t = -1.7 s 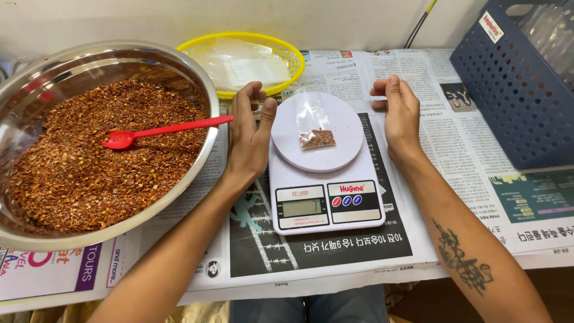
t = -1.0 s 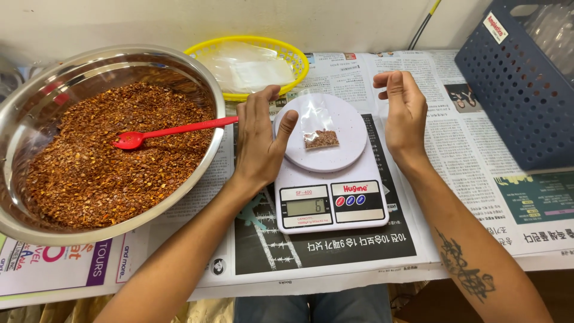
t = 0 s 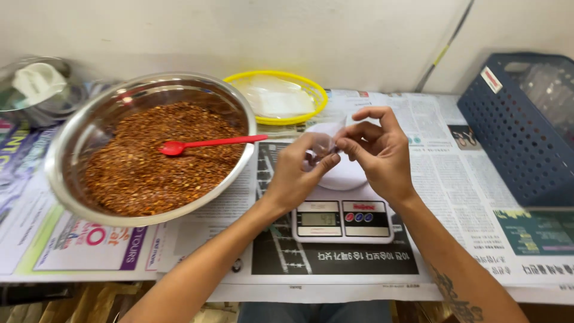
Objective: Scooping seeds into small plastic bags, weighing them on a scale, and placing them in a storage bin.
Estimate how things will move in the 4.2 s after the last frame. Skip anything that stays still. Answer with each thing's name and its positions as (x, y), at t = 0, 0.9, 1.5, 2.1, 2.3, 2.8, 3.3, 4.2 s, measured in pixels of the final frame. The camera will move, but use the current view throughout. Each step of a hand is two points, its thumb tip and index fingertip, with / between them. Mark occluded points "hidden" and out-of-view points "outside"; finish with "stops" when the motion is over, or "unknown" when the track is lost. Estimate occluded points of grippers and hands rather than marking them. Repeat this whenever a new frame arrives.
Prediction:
small clear plastic bag of seeds: (325, 146) (132, 115) (153, 127) (148, 127) (155, 128) (159, 132) (165, 134) (167, 137)
red plastic spoon: (209, 143) (227, 122) (196, 88) (192, 67) (184, 96) (187, 117) (198, 114) (201, 118)
left hand: (342, 157)/(332, 143) (159, 147)/(157, 132) (175, 162)/(170, 149) (174, 163)/(168, 151) (176, 166)/(171, 152) (179, 169)/(173, 159) (179, 166)/(174, 158) (183, 166)/(171, 163)
right hand: (338, 141)/(354, 119) (247, 122)/(241, 118) (184, 76)/(183, 88) (159, 48)/(172, 73) (160, 93)/(160, 102) (168, 112)/(169, 122) (196, 102)/(197, 112) (198, 105)/(199, 118)

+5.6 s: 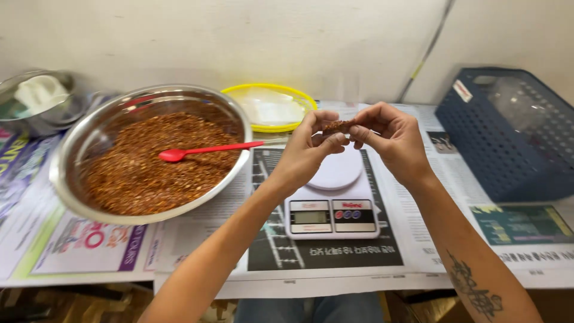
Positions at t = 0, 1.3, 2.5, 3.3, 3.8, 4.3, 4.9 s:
small clear plastic bag of seeds: (339, 112) (331, 126) (342, 127) (332, 140) (327, 145) stops
left hand: (342, 135)/(335, 117) (327, 142)/(325, 137) (330, 144)/(328, 135) (330, 142)/(330, 138) (327, 143)/(323, 146) (327, 147)/(321, 150) (324, 147)/(304, 125)
right hand: (349, 129)/(353, 120) (331, 145)/(334, 136) (328, 151)/(335, 129) (331, 142)/(334, 139) (329, 148)/(332, 145) (332, 144)/(330, 139) (331, 151)/(340, 135)

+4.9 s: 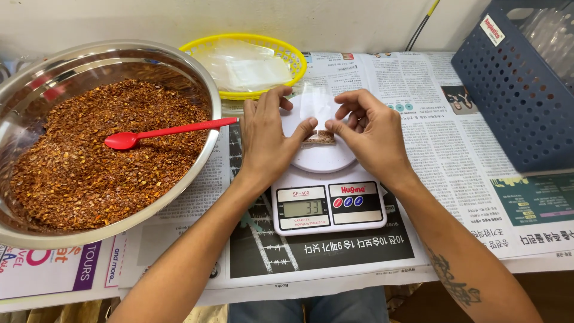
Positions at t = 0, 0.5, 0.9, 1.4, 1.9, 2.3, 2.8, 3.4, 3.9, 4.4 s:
small clear plastic bag of seeds: (317, 118) (316, 122) (316, 122) (318, 117) (345, 119) (403, 103) outside (569, 74) (549, 80) (545, 79)
left hand: (316, 121)/(290, 91) (276, 89)/(266, 69) (287, 91)/(276, 76) (321, 133)/(306, 89) (341, 128)/(338, 116) (401, 119)/(389, 101) outside (553, 68)/(559, 68) (534, 71)/(530, 64) (521, 105)/(505, 92)
right hand: (325, 123)/(337, 102) (381, 78)/(375, 59) (374, 78)/(360, 76) (325, 123)/(334, 112) (340, 107)/(338, 99) (405, 102)/(409, 88) outside outside outside outside

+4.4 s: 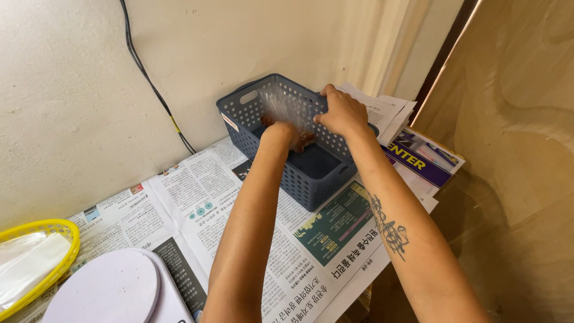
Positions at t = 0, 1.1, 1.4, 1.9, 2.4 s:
left hand: (298, 150)/(287, 142) (87, 215)/(86, 201) (1, 288)/outside outside outside
right hand: (317, 119)/(323, 97) (211, 119)/(215, 128) (93, 240)/(81, 232) (26, 272)/(13, 262) outside

